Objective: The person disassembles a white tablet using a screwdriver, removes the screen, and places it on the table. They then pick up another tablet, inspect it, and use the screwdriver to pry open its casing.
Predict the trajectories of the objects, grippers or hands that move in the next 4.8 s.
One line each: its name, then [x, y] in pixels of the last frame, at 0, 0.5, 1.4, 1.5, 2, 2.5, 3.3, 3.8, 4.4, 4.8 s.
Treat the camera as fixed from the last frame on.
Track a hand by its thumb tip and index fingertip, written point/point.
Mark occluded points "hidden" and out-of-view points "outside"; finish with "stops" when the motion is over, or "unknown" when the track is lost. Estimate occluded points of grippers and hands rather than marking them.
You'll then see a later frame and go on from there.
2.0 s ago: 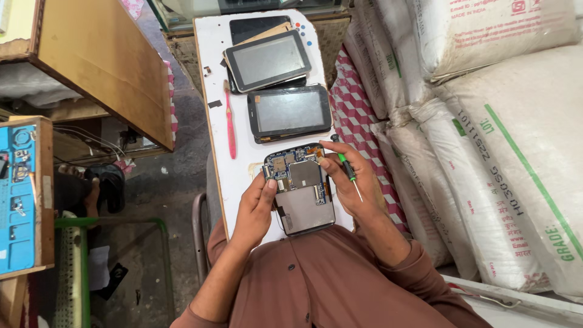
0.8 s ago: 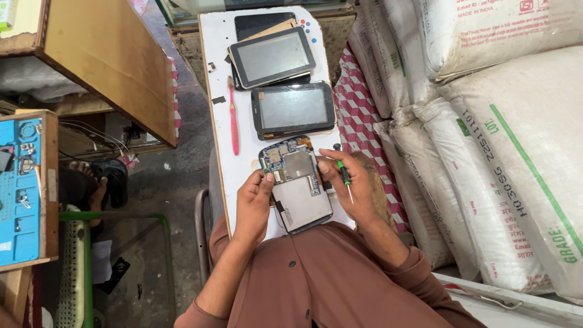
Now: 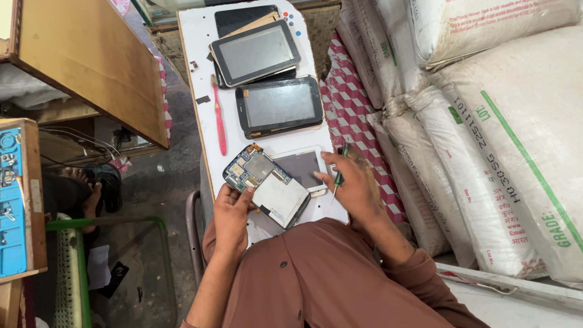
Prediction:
green screwdriver: [340, 173] [319, 191] [344, 133] [340, 121] [347, 119] [333, 174] [331, 173] [358, 161] [361, 155] [340, 161]
blue circuit board: [251, 169] [252, 174] [266, 186] [266, 186] [260, 180] [270, 174] [276, 173] [299, 165] [310, 166] [296, 182]
black-framed tablet panel with silver back: [271, 190] [277, 182] [289, 185] [289, 185] [281, 183] [286, 192] [292, 189] [281, 191] [204, 178] [255, 156]
left hand: [251, 187]/[249, 181] [255, 189]/[250, 180] [265, 202]/[256, 221] [265, 202]/[257, 222] [251, 195]/[255, 191] [250, 181]/[257, 180] [268, 197]/[256, 165] [260, 198]/[248, 171] [172, 200]/[163, 188] [237, 183]/[229, 168]
right hand: [318, 176]/[325, 157] [305, 209]/[298, 189] [324, 127]/[333, 111] [317, 119]/[328, 103] [323, 112]/[337, 99] [308, 180]/[306, 159] [308, 174]/[309, 161] [337, 156]/[340, 151] [343, 150]/[346, 146] [320, 160]/[318, 149]

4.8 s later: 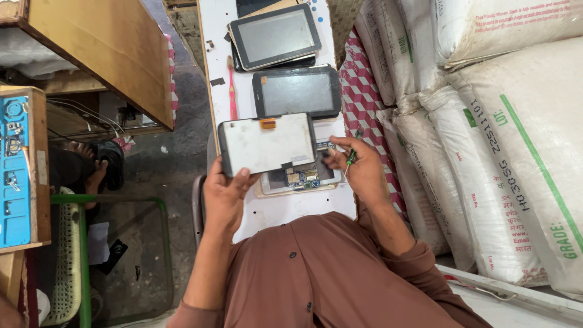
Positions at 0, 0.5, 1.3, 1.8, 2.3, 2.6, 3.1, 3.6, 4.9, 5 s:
green screwdriver: [352, 155] [366, 109] [328, 27] [349, 85] [328, 40] [340, 82] [336, 106] [337, 109] [333, 47] [323, 53]
black-framed tablet panel with silver back: [268, 143] [305, 102] [278, 29] [277, 19] stops
black touchscreen glass frame: [297, 92] [297, 92] [294, 92] [294, 90] [281, 39] stops
gold-edged tablet screen: hidden hidden hidden hidden [292, 93] [292, 93] [288, 94] [289, 97] [280, 35] [276, 38]
left hand: [247, 169]/[238, 153] [279, 139]/[258, 112] [284, 125]/[265, 97] [286, 118]/[266, 92] [269, 74]/[251, 49] [274, 72]/[253, 53] [259, 106]/[245, 90] [260, 105]/[256, 100] [285, 141]/[261, 95] [282, 137]/[263, 95]
right hand: [332, 153]/[330, 141] [344, 107]/[346, 97] [314, 28]/[324, 23] [327, 83]/[334, 71] [310, 35]/[311, 20] [316, 85]/[321, 61] [316, 121]/[317, 99] [320, 117]/[318, 104] [321, 39]/[316, 31] [311, 46]/[306, 40]

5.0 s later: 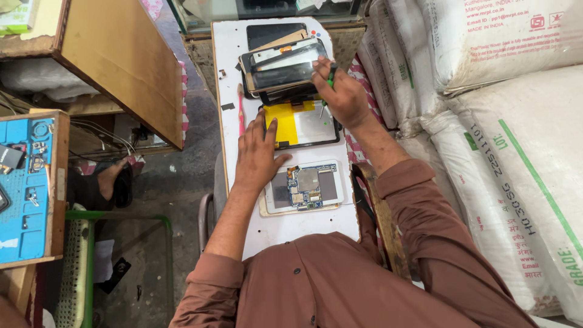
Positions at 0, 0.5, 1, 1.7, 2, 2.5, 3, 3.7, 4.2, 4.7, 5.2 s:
green screwdriver: [330, 82] [319, 81] [342, 91] [332, 94] [330, 86] [331, 129] [350, 182] [364, 174] [349, 180] [341, 182] [342, 180]
blue circuit board: [307, 185] [307, 185] [307, 185] [307, 185] [307, 185] [307, 185] [307, 185] [314, 196] stops
gold-edged tablet screen: [287, 69] [278, 73] [251, 72] stops
display panel with large yellow patch: [301, 123] [299, 124] [294, 127] [288, 84] [286, 71] [292, 64] [295, 69] stops
left hand: [290, 158]/[273, 119] [278, 153]/[269, 127] [264, 146]/[260, 130] [266, 113]/[260, 91] [270, 106]/[263, 85] [266, 98]/[262, 76] [282, 196]/[269, 164] [287, 228]/[275, 177] [286, 229]/[274, 177] [286, 228]/[275, 181] [291, 225]/[276, 180]
right hand: [319, 76]/[315, 70] [317, 88]/[311, 81] [320, 80]/[317, 73] [313, 111]/[309, 95] [316, 97]/[315, 90] [311, 145]/[312, 121] [329, 195]/[332, 167] [337, 184]/[346, 169] [324, 196]/[329, 174] [320, 201]/[325, 179] [321, 200]/[324, 176]

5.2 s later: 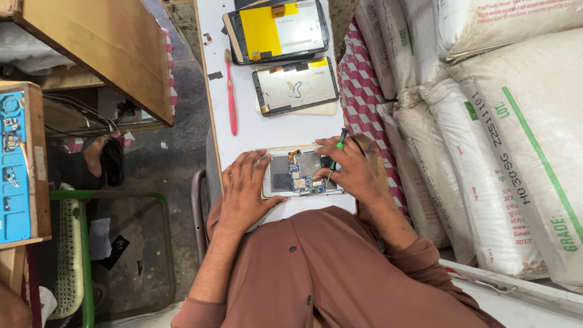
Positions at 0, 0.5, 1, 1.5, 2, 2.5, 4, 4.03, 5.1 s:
green screwdriver: [336, 155] [334, 146] [356, 105] [355, 103] [355, 73] [332, 43] [322, 87] [319, 82] [280, 0]
blue circuit board: [308, 170] [299, 159] stops
gold-edged tablet screen: [232, 38] [232, 38] [232, 38] [232, 38] [232, 38] [232, 38] [232, 38] [232, 38] outside
display panel with large yellow patch: [281, 29] [281, 29] [281, 29] [281, 29] [281, 29] [281, 29] [281, 29] [281, 29] outside
display panel with black scribble: [295, 87] [295, 87] [295, 87] [296, 101] [291, 71] [280, 39] [275, 30] [275, 30] outside
left hand: [285, 202]/[267, 157] [284, 192]/[261, 149] [280, 166]/[259, 132] [273, 122]/[250, 108] [272, 101]/[244, 84] [265, 70]/[263, 35] [280, 137]/[261, 108] [280, 135]/[261, 106] [279, 165]/[268, 142]
right hand: [315, 176]/[317, 151] [309, 163]/[314, 139] [335, 107]/[341, 89] [330, 106]/[339, 94] [331, 73]/[340, 69] [305, 52]/[317, 36] [295, 102]/[301, 74] [293, 96]/[297, 68] [276, 8]/outside

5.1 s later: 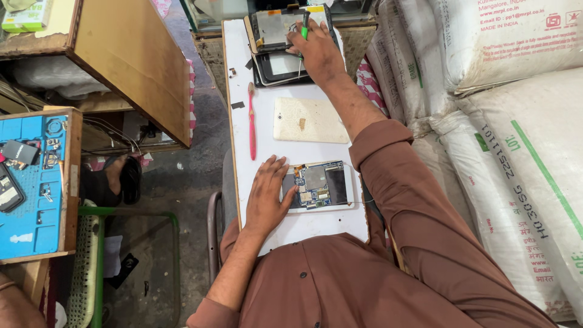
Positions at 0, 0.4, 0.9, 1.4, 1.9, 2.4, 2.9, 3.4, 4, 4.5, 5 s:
green screwdriver: [303, 38] [304, 36] [357, 123] [372, 174] [347, 186] [336, 185] [335, 167] [380, 151] [427, 168] [434, 170] [329, 181]
blue circuit board: [313, 183] [313, 183] [313, 183] [313, 183] [317, 189] [313, 186] [318, 186] [345, 166] [396, 159] [404, 158] [298, 198]
display panel with large yellow patch: [287, 27] [287, 28] [293, 39] hidden hidden hidden hidden hidden hidden hidden hidden
white tablet with loose cream cover: [314, 187] [314, 187] [314, 187] [320, 189] [315, 193] [313, 189] [312, 193] [316, 195] [314, 205] [300, 212] [221, 191]
left hand: [296, 188]/[287, 165] [296, 188]/[287, 166] [304, 202]/[285, 158] [298, 221]/[287, 162] [301, 223]/[285, 173] [303, 223]/[281, 170] [299, 227]/[281, 171] [300, 230]/[280, 177] [302, 223]/[281, 197] [286, 222]/[277, 204] [207, 210]/[207, 197]
right hand: [299, 45]/[290, 34] [295, 43]/[291, 29] [348, 132]/[335, 117] [349, 188]/[352, 160] [322, 215]/[324, 171] [315, 215]/[314, 175] [319, 212]/[315, 167] [350, 165]/[361, 151] [409, 159]/[417, 154] [422, 156]/[425, 162] [306, 190]/[307, 185]

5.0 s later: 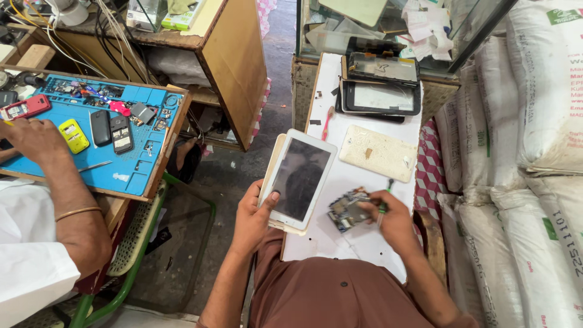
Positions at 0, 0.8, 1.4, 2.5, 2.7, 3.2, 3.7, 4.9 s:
green screwdriver: [384, 202] [383, 205] [452, 238] [473, 243] [473, 241] [474, 241] [439, 190] [408, 152]
blue circuit board: [351, 210] [344, 211] [336, 212] stops
white tablet with loose cream cover: [299, 179] [333, 188] [422, 205] [444, 214] [444, 212] [446, 212] [411, 180] [381, 151]
white tablet with stained cream back: [378, 153] [378, 153] [378, 153] [383, 154] [383, 154] [379, 154] [292, 204] [315, 214]
left hand: [277, 193]/[277, 183] [310, 202]/[311, 192] [388, 205]/[385, 198] [358, 178]/[374, 125] [361, 174]/[371, 131] [367, 186]/[361, 128] [276, 230]/[305, 197] [296, 232]/[332, 196]
right hand: [361, 204]/[362, 200] [366, 195]/[358, 193] [439, 215]/[429, 205] [467, 221]/[459, 212] [467, 220]/[458, 212] [469, 220]/[461, 211] [428, 179]/[427, 177] [392, 147]/[398, 142]

